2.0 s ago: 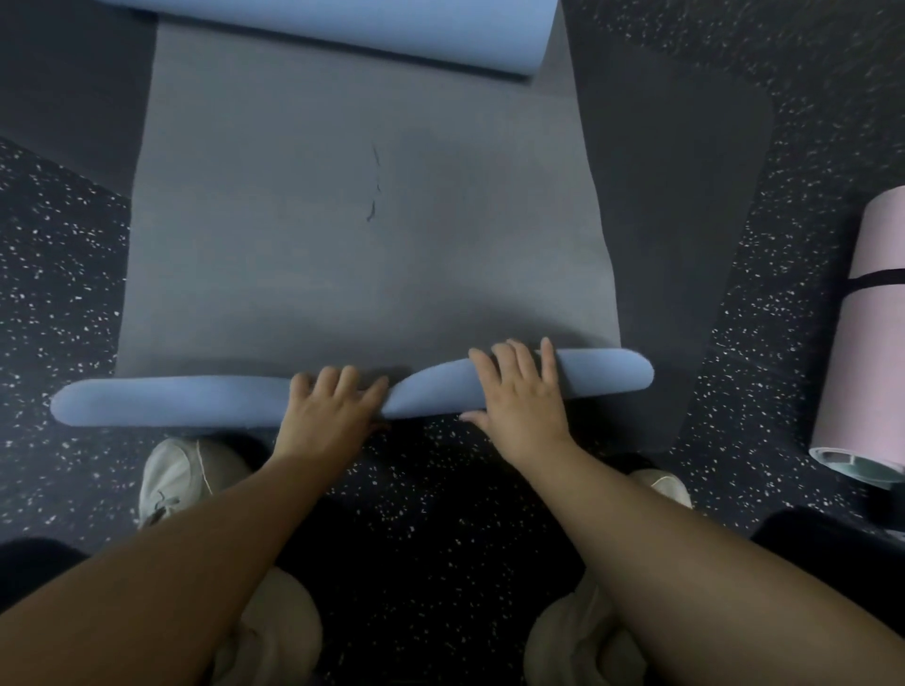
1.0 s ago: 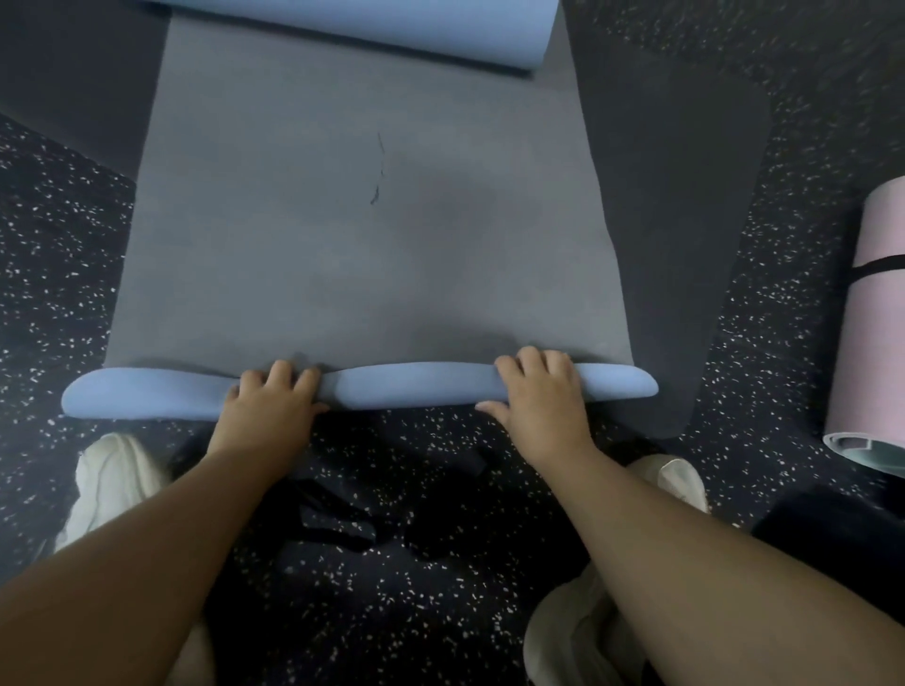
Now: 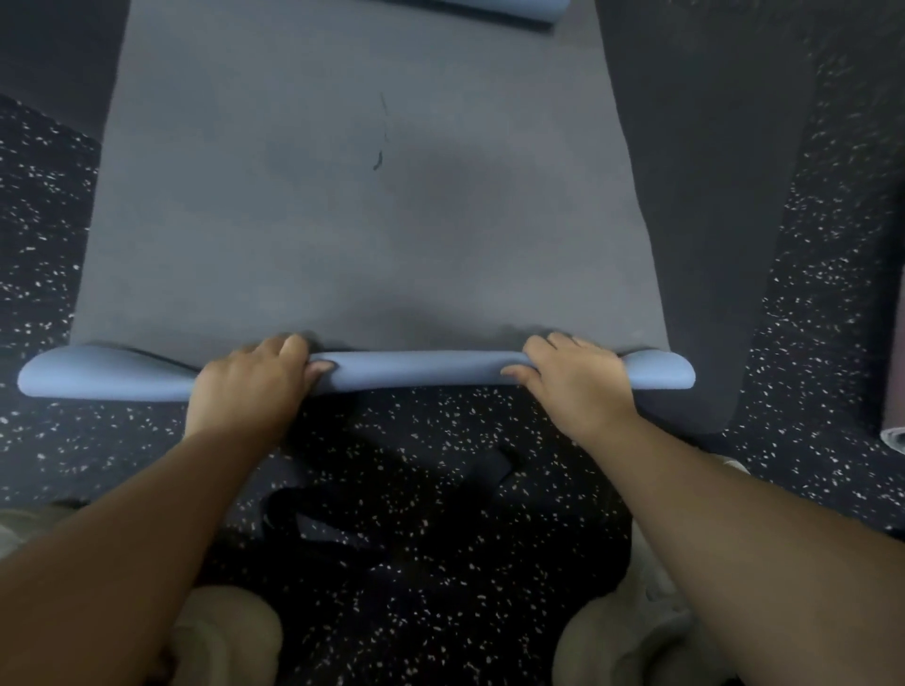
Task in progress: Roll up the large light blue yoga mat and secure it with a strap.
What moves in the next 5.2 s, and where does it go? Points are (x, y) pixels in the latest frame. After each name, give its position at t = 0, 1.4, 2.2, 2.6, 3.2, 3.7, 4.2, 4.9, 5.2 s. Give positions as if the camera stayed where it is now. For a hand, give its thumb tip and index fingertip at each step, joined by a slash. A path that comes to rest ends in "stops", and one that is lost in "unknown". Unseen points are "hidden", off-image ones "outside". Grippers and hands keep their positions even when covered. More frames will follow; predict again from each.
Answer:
light blue yoga mat with grey underside: (371, 205) (365, 188) (355, 173) (356, 165) (345, 181) (349, 241) (354, 239) (346, 259) (342, 235)
left hand: (311, 370)/(282, 370) (338, 277)/(321, 292) (424, 317)/(379, 272) (419, 304)/(380, 239) (381, 326)/(349, 306) (408, 426)/(355, 401) (399, 414)/(379, 404) (406, 368)/(403, 311) (429, 398)/(394, 348)
right hand: (503, 358)/(539, 363) (469, 336)/(502, 314) (468, 252)/(501, 264) (436, 297)/(476, 259) (435, 321)/(466, 296) (438, 425)/(478, 400) (440, 416)/(481, 398) (435, 391)/(446, 365) (430, 411)/(449, 375)

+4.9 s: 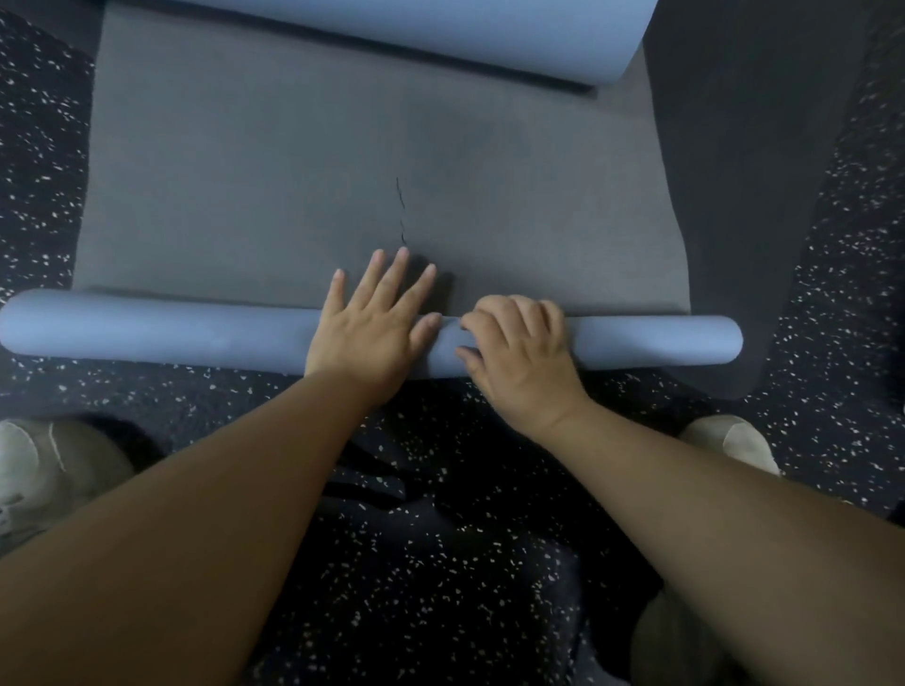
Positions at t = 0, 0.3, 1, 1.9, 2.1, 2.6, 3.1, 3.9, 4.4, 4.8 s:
light blue yoga mat with grey underside: (375, 198) (371, 173) (327, 87) (406, 86) (410, 93) (410, 100) (406, 81) (402, 73) (400, 50) (399, 38)
left hand: (433, 313)/(428, 260) (455, 345)/(417, 299) (425, 322)/(417, 295) (507, 338)/(506, 310) (501, 323)/(498, 297) (495, 316)/(485, 300) (495, 310)/(471, 312) (450, 364)/(438, 245) (474, 262)/(438, 181) (435, 291)/(459, 188)
right hand: (459, 341)/(472, 315) (454, 361)/(473, 327) (514, 316)/(476, 265) (557, 355)/(564, 313) (548, 343)/(556, 306) (556, 347)/(540, 297) (514, 368)/(526, 295) (499, 289)/(515, 248) (504, 303)/(510, 207) (505, 263)/(488, 169)

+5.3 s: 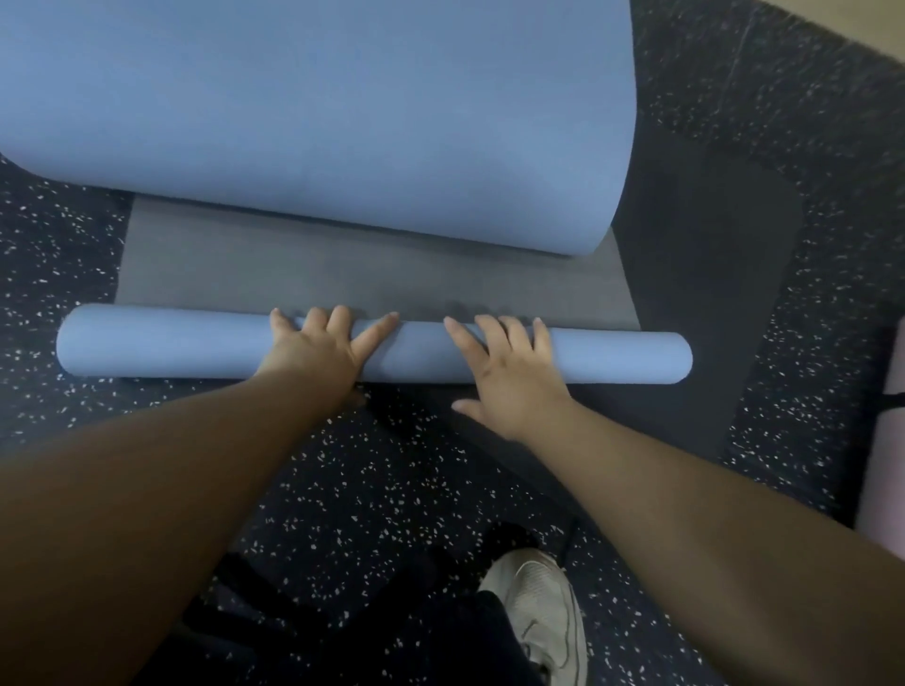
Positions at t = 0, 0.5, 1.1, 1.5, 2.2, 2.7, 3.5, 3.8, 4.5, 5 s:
light blue yoga mat with grey underside: (361, 212) (362, 217) (350, 297) (351, 274) (358, 276) (353, 253) (364, 235) (359, 229) (368, 307) (365, 282)
left hand: (374, 384)/(392, 298) (380, 381)/(419, 324) (370, 504)/(416, 434) (378, 502)/(412, 440) (370, 431)/(381, 397) (381, 523)/(374, 405) (366, 474)/(380, 367) (365, 424)/(395, 340) (393, 505)/(425, 433) (433, 439)/(383, 353)
right hand: (451, 390)/(453, 305) (467, 396)/(468, 326) (461, 519)/(471, 456) (450, 394)/(483, 289) (452, 450)/(473, 390) (457, 421)/(485, 390) (450, 457)/(458, 369) (459, 431)/(460, 353) (473, 507)/(470, 426) (466, 483)/(486, 422)

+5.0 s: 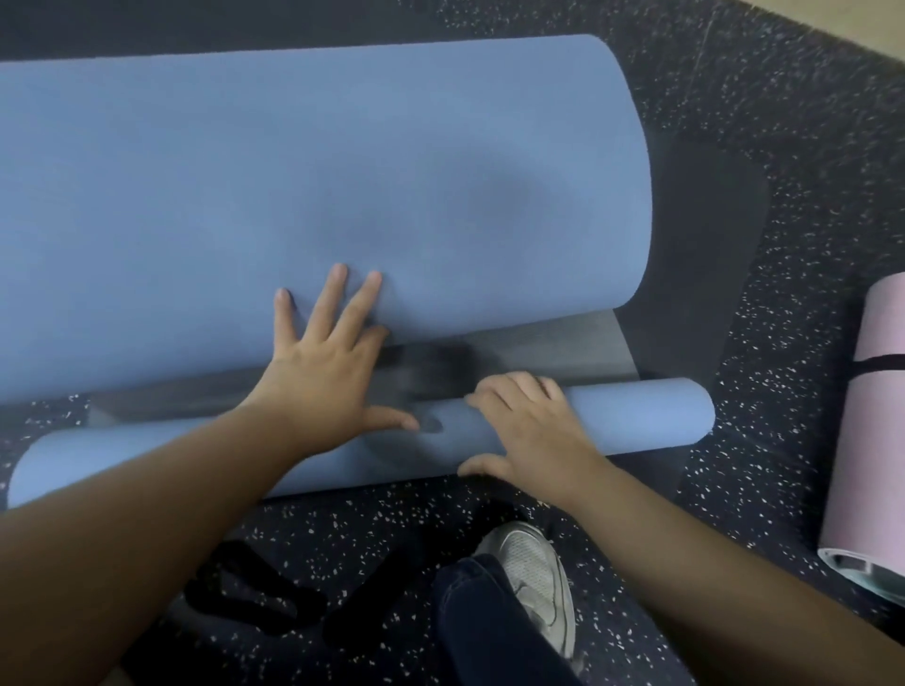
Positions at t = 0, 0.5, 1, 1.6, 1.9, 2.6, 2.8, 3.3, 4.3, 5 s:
light blue yoga mat with grey underside: (346, 276) (340, 250) (338, 214) (338, 200) (339, 181) (340, 205) (339, 217) (340, 235) (343, 212) (339, 192)
left hand: (417, 419)/(368, 343) (395, 406)/(387, 342) (365, 262)/(320, 188) (403, 400)/(385, 302) (393, 398)/(386, 299) (391, 385)/(392, 340) (386, 421)/(387, 381) (411, 428)/(388, 386) (393, 346)/(390, 297) (376, 410)/(384, 288)
right hand: (450, 459)/(470, 404) (453, 373)/(467, 348) (418, 412)/(434, 317) (424, 395)/(426, 302) (428, 401)/(428, 312) (409, 413)/(445, 349) (402, 417)/(447, 384) (403, 431)/(447, 383) (435, 414)/(448, 354) (434, 378)/(434, 275)

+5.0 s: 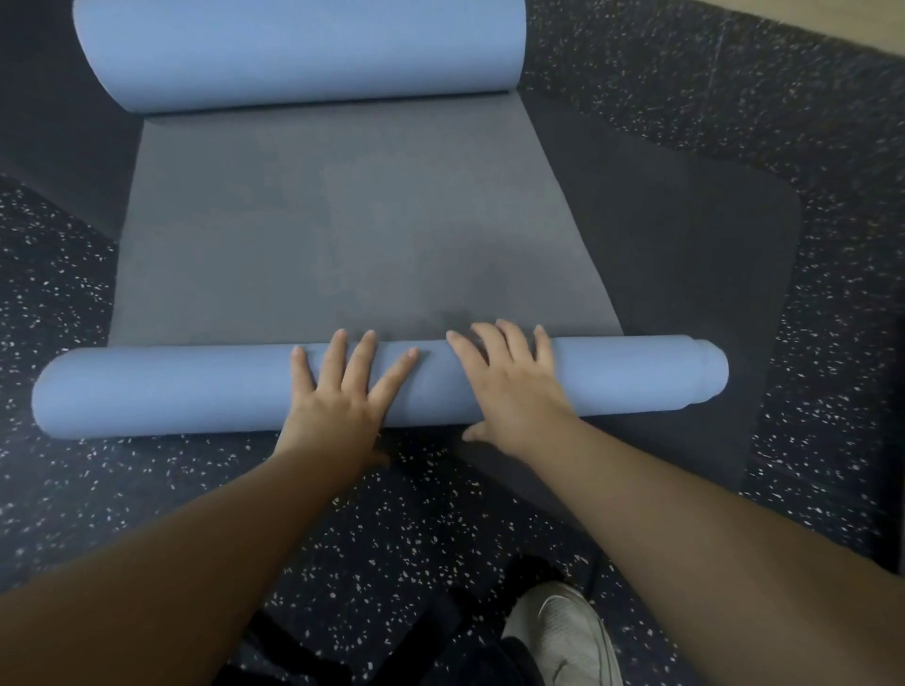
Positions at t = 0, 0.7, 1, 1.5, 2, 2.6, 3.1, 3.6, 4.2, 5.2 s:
light blue yoga mat with grey underside: (353, 238) (350, 241) (344, 299) (343, 325) (345, 301) (342, 278) (340, 254) (340, 236) (352, 272) (335, 349)
left hand: (398, 459)/(403, 335) (377, 411)/(409, 333) (398, 507)/(425, 412) (409, 550)/(413, 435) (400, 499)/(394, 428) (420, 441)/(411, 356) (409, 383)/(399, 328) (389, 390)/(395, 283) (388, 432)/(413, 338) (424, 472)/(429, 376)
right hand: (457, 423)/(453, 317) (471, 452)/(477, 353) (466, 516)/(475, 444) (461, 529)/(472, 454) (455, 450)/(469, 405) (457, 430)/(453, 396) (460, 454)/(460, 350) (447, 386)/(443, 281) (479, 450)/(474, 360) (482, 432)/(479, 358)

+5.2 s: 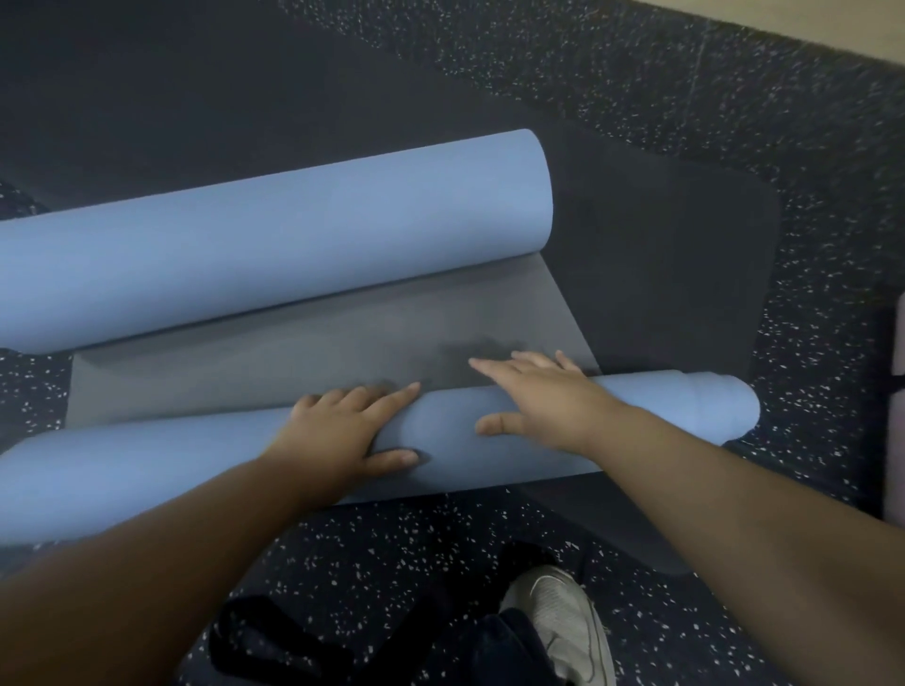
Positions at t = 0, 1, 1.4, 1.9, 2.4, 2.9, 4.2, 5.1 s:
light blue yoga mat with grey underside: (332, 347) (329, 314) (333, 298) (336, 305) (352, 429) (321, 364) (336, 333) (332, 351)
left hand: (415, 457)/(422, 371) (411, 357)/(419, 297) (412, 442)/(402, 319) (391, 405)/(420, 308) (427, 563)/(451, 443) (437, 428)/(424, 401) (403, 366)/(379, 318) (382, 452)/(393, 351)
right hand: (472, 423)/(470, 354) (457, 457)/(458, 367) (458, 419)/(457, 321) (460, 428)/(465, 334) (479, 512)/(479, 453) (473, 510)/(470, 433) (429, 408)/(459, 341) (444, 429)/(457, 361)

